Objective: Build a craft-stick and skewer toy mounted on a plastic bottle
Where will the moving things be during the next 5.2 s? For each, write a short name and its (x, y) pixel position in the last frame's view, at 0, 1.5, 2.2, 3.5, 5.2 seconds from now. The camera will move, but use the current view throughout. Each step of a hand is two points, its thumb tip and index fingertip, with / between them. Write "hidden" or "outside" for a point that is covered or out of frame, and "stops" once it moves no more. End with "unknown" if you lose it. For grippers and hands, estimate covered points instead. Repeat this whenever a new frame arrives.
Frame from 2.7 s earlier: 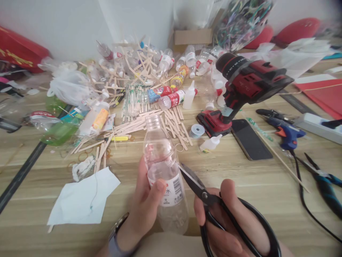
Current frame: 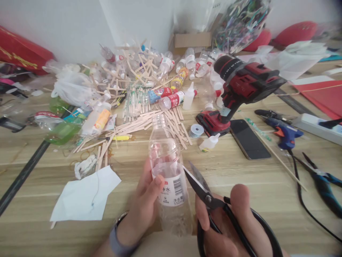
clear plastic water bottle with red and white label: (169, 180) (171, 187) (172, 184) stops
black-handled scissors: (220, 213) (227, 203) (218, 191) (211, 175) (209, 176)
left hand: (159, 173)/(165, 156) (161, 165)/(176, 166) (165, 167)/(169, 155) (163, 162)/(173, 165) (168, 173)/(170, 167)
right hand: (233, 182)/(202, 225) (205, 207)/(205, 184) (200, 199)/(208, 176) (200, 176)/(202, 161) (204, 175)/(199, 161)

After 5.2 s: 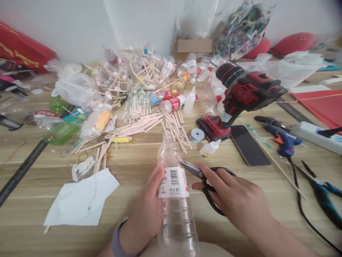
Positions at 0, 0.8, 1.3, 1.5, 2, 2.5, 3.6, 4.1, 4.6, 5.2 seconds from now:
clear plastic water bottle with red and white label: (174, 188) (173, 193) (172, 197) (173, 201) (173, 205) (172, 212) (167, 223) (167, 236) outside (172, 242)
black-handled scissors: (209, 183) (213, 187) (217, 185) (220, 184) (227, 184) (233, 188) (239, 190) (238, 188) (233, 188) (239, 198)
left hand: (168, 178)/(170, 172) (164, 170)/(175, 177) (168, 174)/(178, 178) (168, 169)/(184, 180) (170, 172)/(189, 186) (173, 177)/(196, 195) (171, 178)/(196, 199) (178, 193)/(199, 223) (189, 215)/(223, 251) (180, 199)/(206, 237)
right hand: (205, 183)/(199, 167) (198, 191)/(201, 171) (203, 189)/(206, 170) (211, 186)/(210, 168) (219, 188)/(216, 169) (230, 191)/(221, 172) (237, 194)/(223, 175) (232, 192)/(224, 180) (228, 181)/(221, 179) (236, 189)/(220, 185)

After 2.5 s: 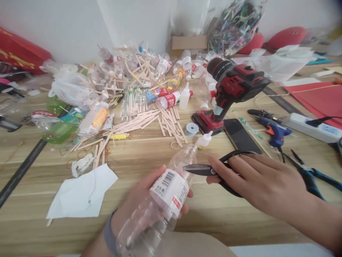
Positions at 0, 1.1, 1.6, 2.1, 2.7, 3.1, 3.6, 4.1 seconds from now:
clear plastic water bottle with red and white label: (166, 198) (162, 208) (161, 218) (172, 236) (166, 222) (166, 222) (166, 224) (169, 227)
black-handled scissors: (220, 172) (225, 173) (224, 172) (221, 172) (225, 179) (224, 182) (224, 183) (222, 184)
left hand: (167, 168)/(188, 182) (165, 168)/(189, 186) (171, 180)/(191, 206) (181, 199)/(211, 227) (173, 186)/(195, 217) (174, 189)/(192, 217) (173, 189)/(196, 220) (177, 191)/(199, 220)
right hand: (216, 174)/(211, 159) (222, 176)/(212, 162) (218, 175)/(212, 166) (216, 166)/(210, 166) (221, 171)/(209, 170) (223, 174)/(210, 174) (221, 174)/(210, 174) (219, 179)/(210, 178)

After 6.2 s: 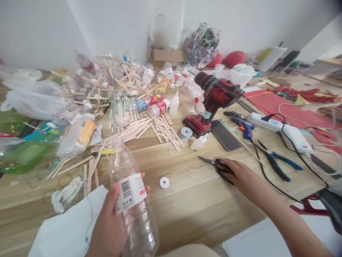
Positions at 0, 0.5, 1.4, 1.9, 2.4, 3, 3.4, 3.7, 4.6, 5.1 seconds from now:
clear plastic water bottle with red and white label: (130, 193) (184, 196) (184, 191) (140, 171) (136, 162) (130, 159) (132, 160) stops
black-handled scissors: (220, 167) (196, 171) (201, 170) (198, 174) (194, 178) (196, 178) (205, 190) (205, 189) (206, 183) (204, 185)
left hand: (124, 180)/(131, 171) (171, 181)/(183, 174) (161, 168)/(199, 167) (120, 156)/(140, 151) (114, 152)/(137, 149) (137, 152)/(134, 148) (148, 160)/(137, 156) (147, 165)/(133, 148) (154, 161)/(150, 149) (153, 161)/(150, 149)
right hand: (224, 168)/(218, 160) (193, 171)/(185, 155) (189, 165)/(189, 154) (193, 177)/(187, 157) (191, 183)/(183, 165) (193, 178)/(186, 161) (189, 187)/(179, 170) (187, 187)/(177, 171) (186, 183)/(175, 175) (186, 182)/(176, 170)

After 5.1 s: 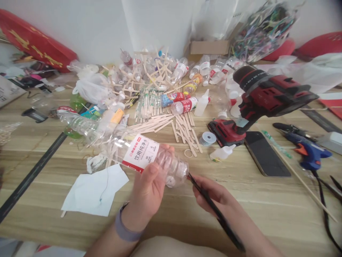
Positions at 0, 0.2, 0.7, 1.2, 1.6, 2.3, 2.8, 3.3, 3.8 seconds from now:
black-handled scissors: (211, 203) (206, 182) (207, 183) (207, 202) (206, 185) (206, 183) (201, 206) (200, 182) (201, 207)
left hand: (156, 158)/(160, 146) (158, 154)/(158, 146) (156, 152)/(162, 146) (161, 171)/(160, 146) (167, 164)/(167, 149) (164, 158)/(166, 151) (154, 160)/(159, 147) (146, 152)/(156, 147) (153, 156)/(158, 146)
right hand: (191, 192)/(185, 175) (197, 184)/(196, 166) (200, 183)/(197, 165) (192, 196)/(185, 176) (200, 185)/(197, 167) (202, 182)/(200, 167) (189, 199)/(180, 182) (196, 181)/(191, 164) (189, 202)/(177, 189)

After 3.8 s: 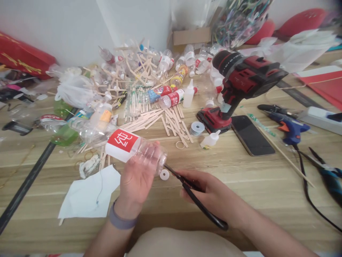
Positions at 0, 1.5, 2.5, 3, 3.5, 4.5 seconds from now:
clear plastic water bottle with red and white label: (123, 145) (126, 142) (128, 144) (131, 142) (136, 142) (136, 141)
black-handled scissors: (191, 193) (187, 188) (193, 185) (191, 191) (190, 186) (187, 183)
left hand: (136, 151)/(143, 141) (130, 143)/(134, 136) (142, 145)/(145, 140) (146, 149)/(155, 143) (152, 147)/(154, 143) (150, 146)/(154, 142)
right hand: (179, 191)/(169, 180) (190, 192)/(175, 171) (192, 197)/(180, 171) (184, 230)/(173, 186) (184, 209)/(174, 174) (176, 202)/(172, 176)

